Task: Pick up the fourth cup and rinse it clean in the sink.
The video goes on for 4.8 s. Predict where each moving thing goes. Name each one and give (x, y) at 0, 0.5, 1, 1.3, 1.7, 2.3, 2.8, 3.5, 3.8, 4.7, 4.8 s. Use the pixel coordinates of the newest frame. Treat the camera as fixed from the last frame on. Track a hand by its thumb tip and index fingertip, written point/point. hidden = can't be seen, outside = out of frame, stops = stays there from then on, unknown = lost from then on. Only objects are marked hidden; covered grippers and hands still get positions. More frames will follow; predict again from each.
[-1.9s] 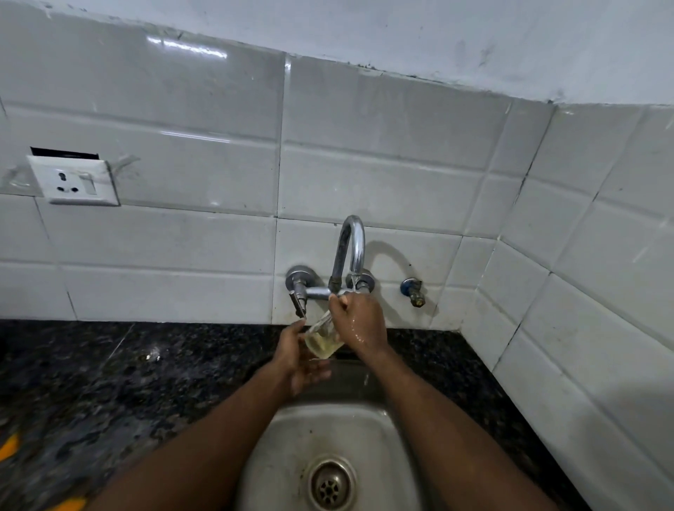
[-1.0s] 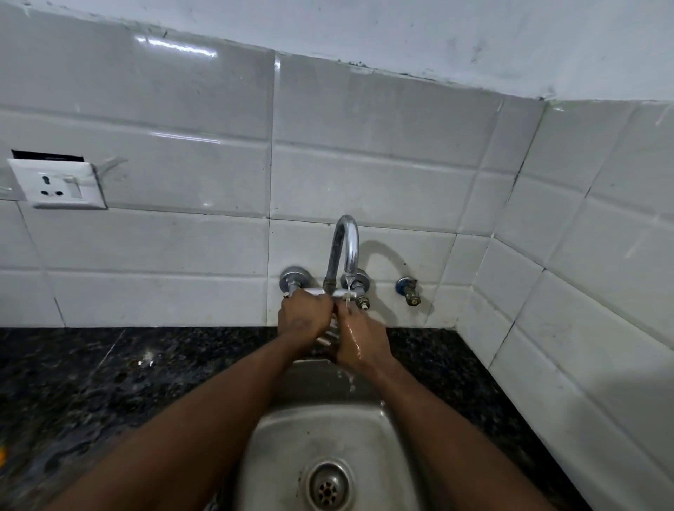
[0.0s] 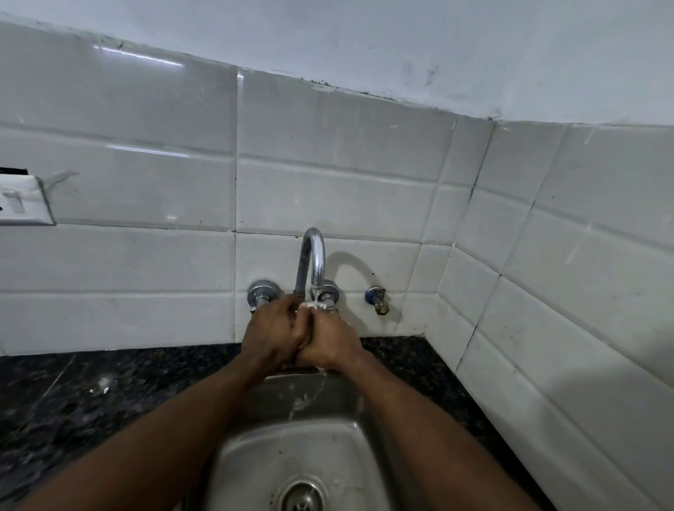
clear drinking glass: (304, 341) (304, 335) (304, 330) (303, 326) (310, 323) (305, 339) (306, 330) (308, 350) stops
left hand: (307, 302)/(302, 312) (299, 299)/(298, 325) (307, 304)/(305, 317) (294, 284)/(306, 314) (291, 322)/(319, 334) (284, 300)/(285, 316) (305, 303)/(300, 322) (274, 342)/(288, 358) (289, 336)/(314, 353) (283, 317)/(279, 329) (280, 317)/(275, 328)
right hand: (289, 356)/(295, 326) (285, 355)/(296, 311) (289, 361)/(293, 326) (290, 350)/(299, 283) (288, 317)/(324, 301) (299, 361)/(300, 308) (284, 356)/(296, 326) (286, 341)/(317, 321) (290, 324)/(318, 329) (317, 321)/(321, 335) (314, 322)/(311, 342)

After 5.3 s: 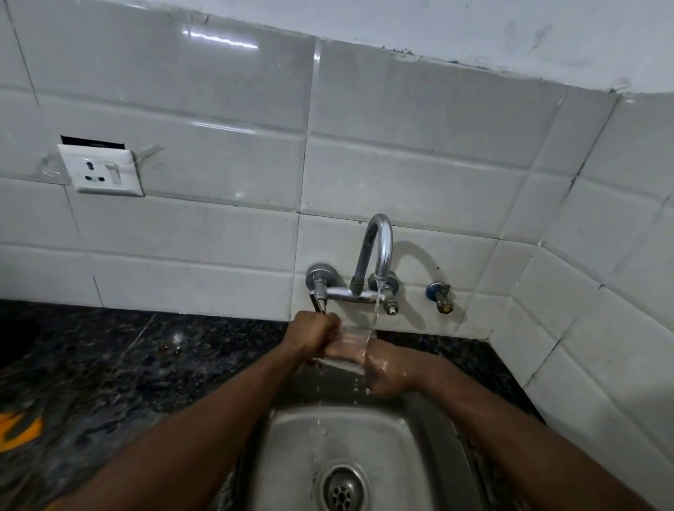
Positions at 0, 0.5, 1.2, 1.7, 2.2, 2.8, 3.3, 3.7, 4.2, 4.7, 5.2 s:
clear drinking glass: (345, 349) (345, 345) (353, 339) (359, 334) (364, 329) (371, 323) (373, 334) (380, 333) (363, 330) (358, 327) (363, 335)
left hand: (336, 321)/(335, 336) (328, 323)/(330, 334) (340, 291)/(344, 304) (359, 300)/(358, 312) (360, 273)/(365, 309) (339, 329)/(365, 363) (376, 295)/(365, 297) (393, 283)/(384, 290) (346, 332)/(376, 348) (335, 324)/(354, 333) (324, 288)/(316, 300)
right hand: (350, 380)/(319, 346) (354, 358)/(319, 348) (339, 349)/(346, 299) (350, 367)/(354, 330) (343, 349)/(365, 283) (351, 323)/(382, 287) (383, 325)/(383, 331) (348, 346)/(387, 299) (336, 335)/(374, 307) (354, 324)/(358, 320) (355, 331)/(363, 335)

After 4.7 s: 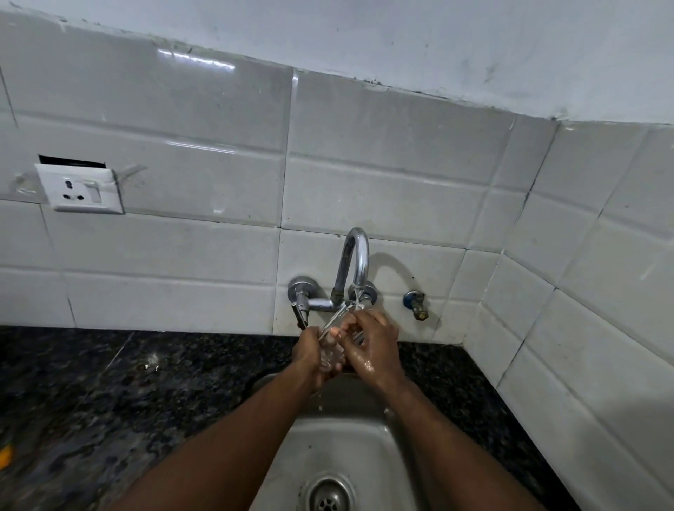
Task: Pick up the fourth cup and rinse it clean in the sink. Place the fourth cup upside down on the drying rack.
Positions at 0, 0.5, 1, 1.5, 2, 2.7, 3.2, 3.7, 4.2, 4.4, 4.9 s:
clear drinking glass: (339, 335) (343, 342) (344, 336) (345, 372) (339, 346) (343, 349) (336, 355) (334, 378) (316, 344) (265, 351) (113, 357)
left hand: (317, 333)/(336, 341) (305, 299)/(298, 311) (303, 314)/(301, 322) (347, 318)/(336, 332) (300, 309)/(294, 317) (292, 314)/(290, 322) (296, 319)/(300, 344) (325, 332)/(313, 345) (336, 325)/(318, 321) (260, 296)/(248, 301) outside
right hand: (335, 331)/(338, 328) (336, 338)/(343, 341) (345, 323)/(350, 326) (357, 361)/(337, 382) (330, 335)/(343, 343) (330, 336)/(343, 341) (336, 338)/(347, 350) (339, 368)/(339, 375) (278, 371)/(294, 349) (246, 366)/(262, 345) (70, 387)/(114, 353)

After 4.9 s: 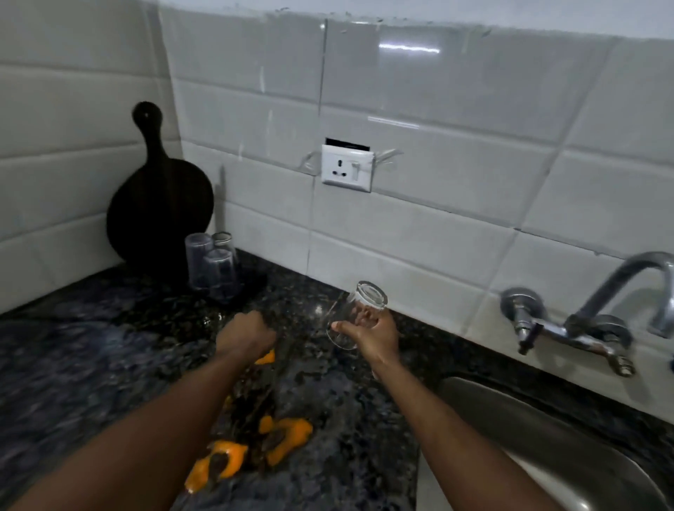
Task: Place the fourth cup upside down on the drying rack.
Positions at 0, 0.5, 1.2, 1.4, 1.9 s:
clear drinking glass: (356, 314) (272, 277) (249, 255) (247, 253) (240, 254)
left hand: (276, 328)/(258, 332) (222, 312)/(188, 301) (233, 328)/(210, 309) stops
right hand: (330, 327)/(354, 310) (254, 291)/(278, 268) (237, 273)/(252, 245) (235, 269)/(251, 243) (241, 268)/(252, 241)

